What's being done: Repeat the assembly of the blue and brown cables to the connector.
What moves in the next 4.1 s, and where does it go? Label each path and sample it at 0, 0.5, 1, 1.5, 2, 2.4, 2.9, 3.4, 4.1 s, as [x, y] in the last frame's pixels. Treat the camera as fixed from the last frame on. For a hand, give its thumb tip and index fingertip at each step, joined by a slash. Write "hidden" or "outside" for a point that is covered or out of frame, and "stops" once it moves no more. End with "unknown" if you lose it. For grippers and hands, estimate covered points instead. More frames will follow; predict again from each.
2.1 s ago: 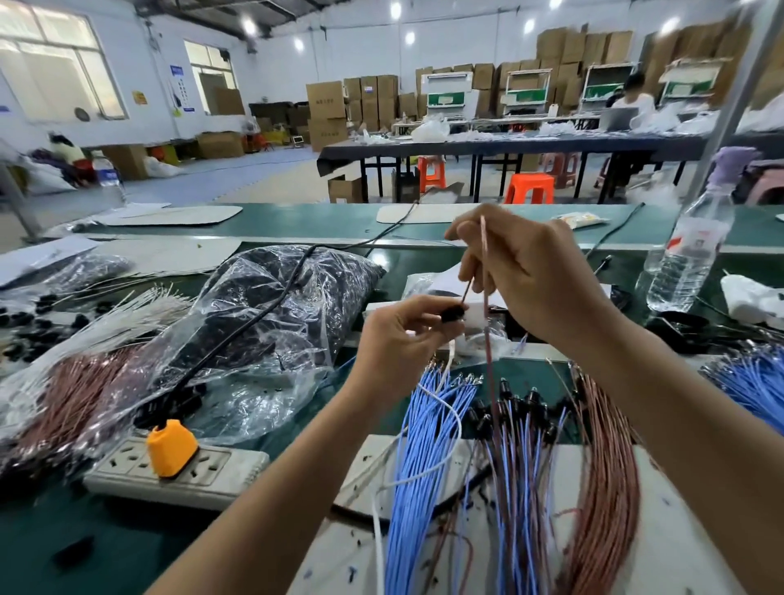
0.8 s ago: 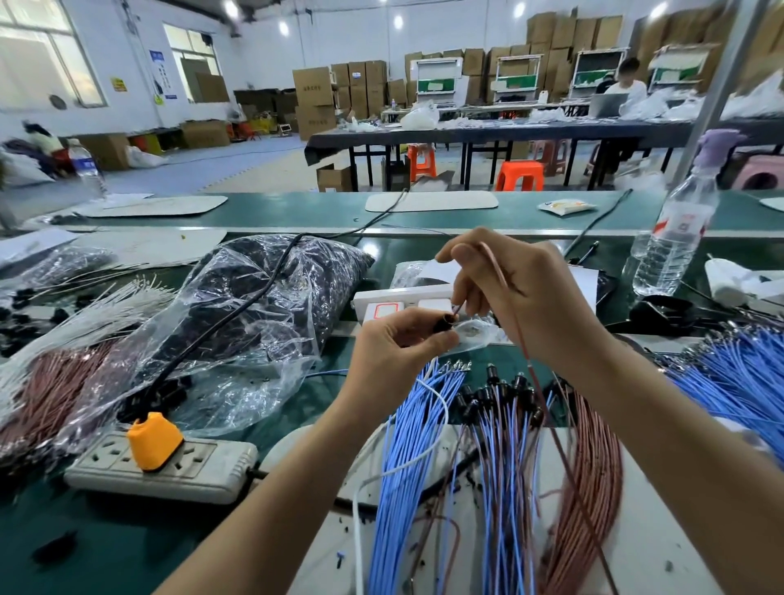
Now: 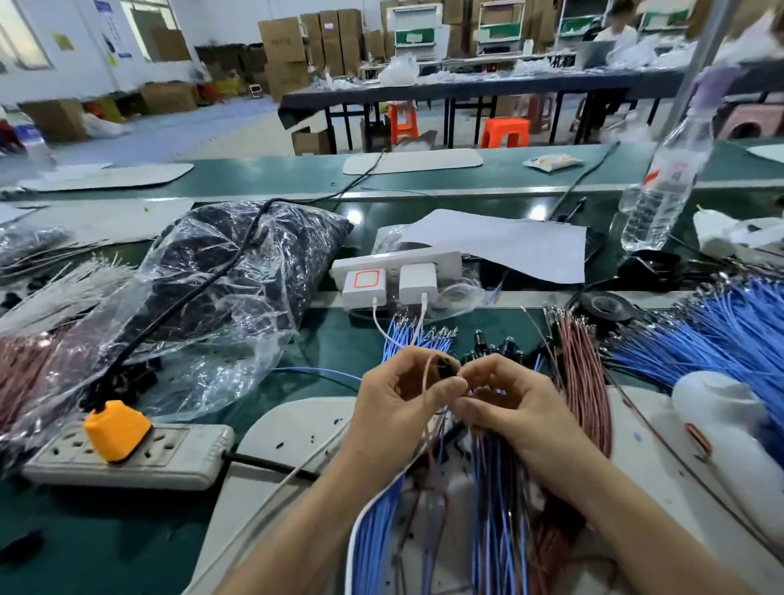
small black connector: [446, 371] [389, 343] [431, 358] [389, 335] [463, 382] [473, 397] [478, 396] [472, 393] [469, 386]
brown cable: [426, 411] [466, 401] [456, 390] [462, 407] hidden hidden hidden hidden hidden
blue cable: [331, 372] [315, 371] [327, 375] [306, 374] [334, 373] [335, 373] [337, 379] [338, 374] [342, 362]
left hand: [464, 385]/[456, 370] [385, 337]/[395, 325] [440, 370]/[450, 346] [396, 341]/[395, 324] [478, 394]/[477, 370] [485, 405]/[485, 381] [486, 408]/[492, 377] [478, 402]/[484, 367] [475, 393]/[476, 372]
right hand: [455, 407]/[457, 387] [532, 497]/[520, 485] [461, 427]/[464, 444] [464, 468]/[446, 482] [465, 394]/[465, 391] [462, 404]/[471, 396] [461, 407]/[468, 396] [457, 409]/[472, 408] [462, 394]/[450, 382]

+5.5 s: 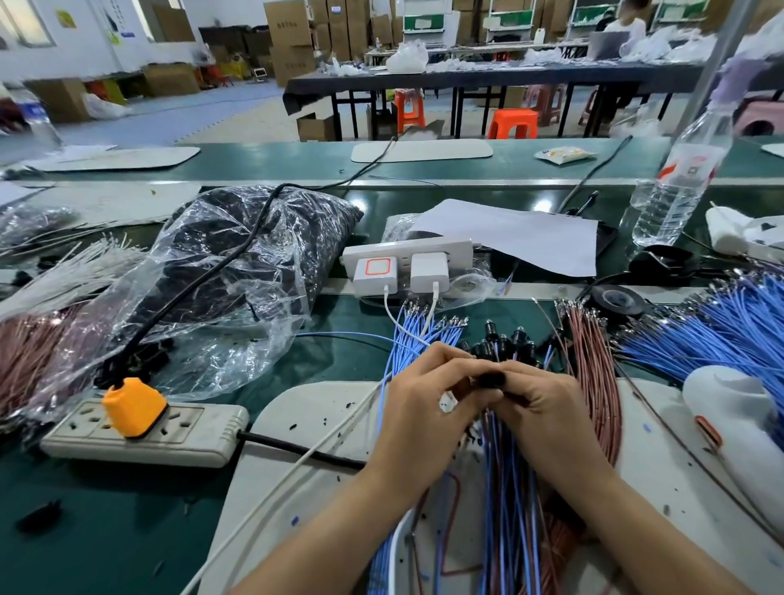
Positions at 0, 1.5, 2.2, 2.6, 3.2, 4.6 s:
small black connector: [490, 379] [402, 327] [474, 365] [476, 369] [485, 377] [508, 404]
brown cable: hidden [450, 388] [532, 436] [528, 425] [561, 445] [588, 464]
blue cable: [353, 334] [332, 320] [359, 326] [361, 328] [352, 338] [351, 359]
left hand: [493, 387]/[496, 357] [413, 331]/[411, 328] [486, 377]/[487, 355] [484, 380]/[487, 359] [490, 389]/[490, 367] [502, 406]/[503, 411]
right hand: [477, 388]/[464, 372] [449, 294]/[438, 297] [498, 361]/[501, 350] [491, 367]/[498, 353] [498, 372]/[495, 361] [518, 398]/[513, 399]

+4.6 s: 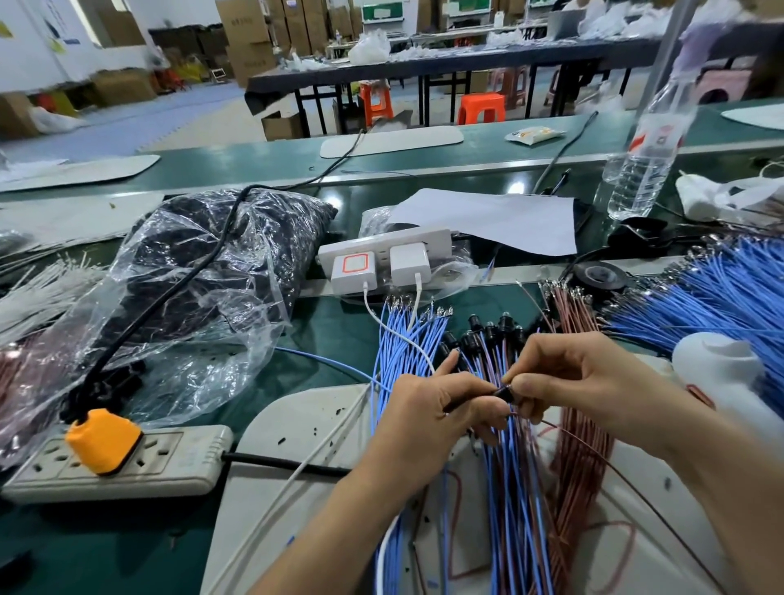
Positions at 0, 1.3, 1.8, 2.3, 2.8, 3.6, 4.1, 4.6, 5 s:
small black connector: [502, 394] [473, 362] [477, 367] [487, 380] [500, 392] [495, 377] [473, 364] [480, 369] [493, 384]
brown cable: [588, 448] [549, 401] [565, 426] [582, 452] [589, 457] [571, 447] [561, 441] [541, 434] [580, 449]
blue cable: [337, 364] [340, 342] [338, 342] [335, 356] [338, 358] [334, 363] [334, 366] [334, 366] [333, 376]
tiny clear bulb: hidden [493, 346] [494, 361] hidden hidden [513, 372] [492, 359] [493, 364] [499, 370]
left hand: [497, 397]/[498, 401] [472, 370]/[488, 352] [476, 373]/[490, 353] [489, 387]/[501, 372] [500, 403]/[505, 399] [488, 382]/[503, 365] [470, 372]/[486, 356] [475, 379]/[483, 361] [489, 397]/[489, 383]
right hand: [513, 388]/[508, 389] [514, 346]/[506, 340] [489, 364]/[492, 356] [503, 382]/[501, 380] [511, 393]/[512, 393] [523, 367]/[525, 371] [506, 358]/[507, 362] [488, 364]/[500, 370] [505, 377]/[507, 384]

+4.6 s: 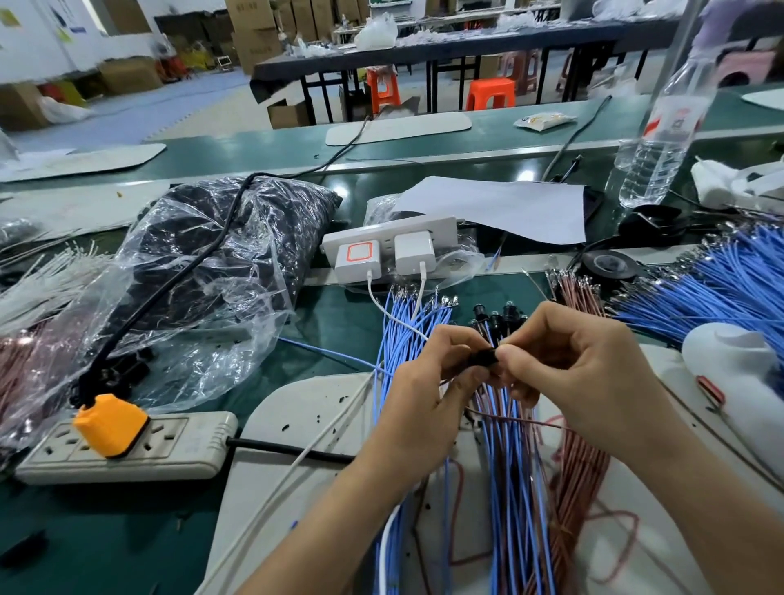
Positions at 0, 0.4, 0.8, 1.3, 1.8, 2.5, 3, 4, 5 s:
small black connector: [484, 357] [497, 373] [495, 367] [502, 375] [503, 376] [499, 378] [471, 342] [501, 375] [495, 358]
brown cable: [545, 423] [585, 438] [582, 440] [588, 442] [587, 441] [587, 439] [572, 432] [605, 430] hidden
tiny clear bulb: [497, 352] [503, 358] [509, 365] [517, 367] [519, 368] [511, 368] [510, 334] [516, 369] hidden
left hand: [479, 368]/[488, 349] [493, 386]/[493, 371] [492, 378]/[490, 371] [508, 385]/[500, 373] [505, 383]/[515, 359] [500, 386]/[503, 373] [471, 354]/[486, 334] [505, 389]/[510, 361] [503, 368]/[506, 354]
right hand: [492, 353]/[504, 358] [509, 365]/[512, 373] [511, 372]/[515, 373] [519, 375]/[522, 379] [522, 379]/[527, 382] [514, 376]/[515, 377] [529, 347]/[520, 330] [510, 362]/[522, 364] [519, 351]/[482, 373]

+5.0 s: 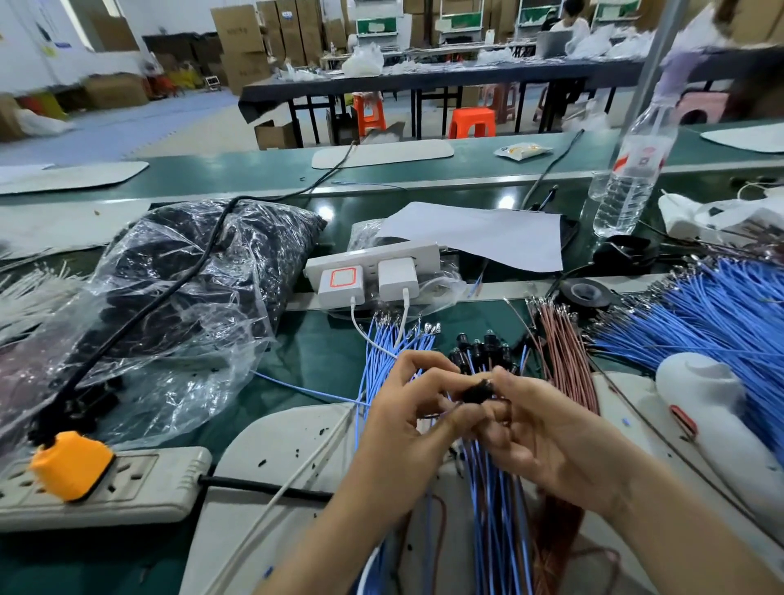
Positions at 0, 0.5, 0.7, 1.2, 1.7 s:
small black connector: [477, 391] [479, 400] [474, 392] [464, 385] [552, 312]
brown cable: hidden hidden hidden [514, 463] [548, 399]
blue cable: [316, 394] [316, 392] [313, 397] [311, 405] [535, 368]
left hand: [485, 402]/[487, 387] [474, 405]/[488, 387] [471, 397]/[481, 381] [467, 393]/[469, 376] [533, 465]/[558, 408]
right hand: [499, 387]/[463, 406] [501, 411]/[449, 406] [484, 391]/[461, 405] [474, 374]/[472, 379] [556, 307]/[545, 308]

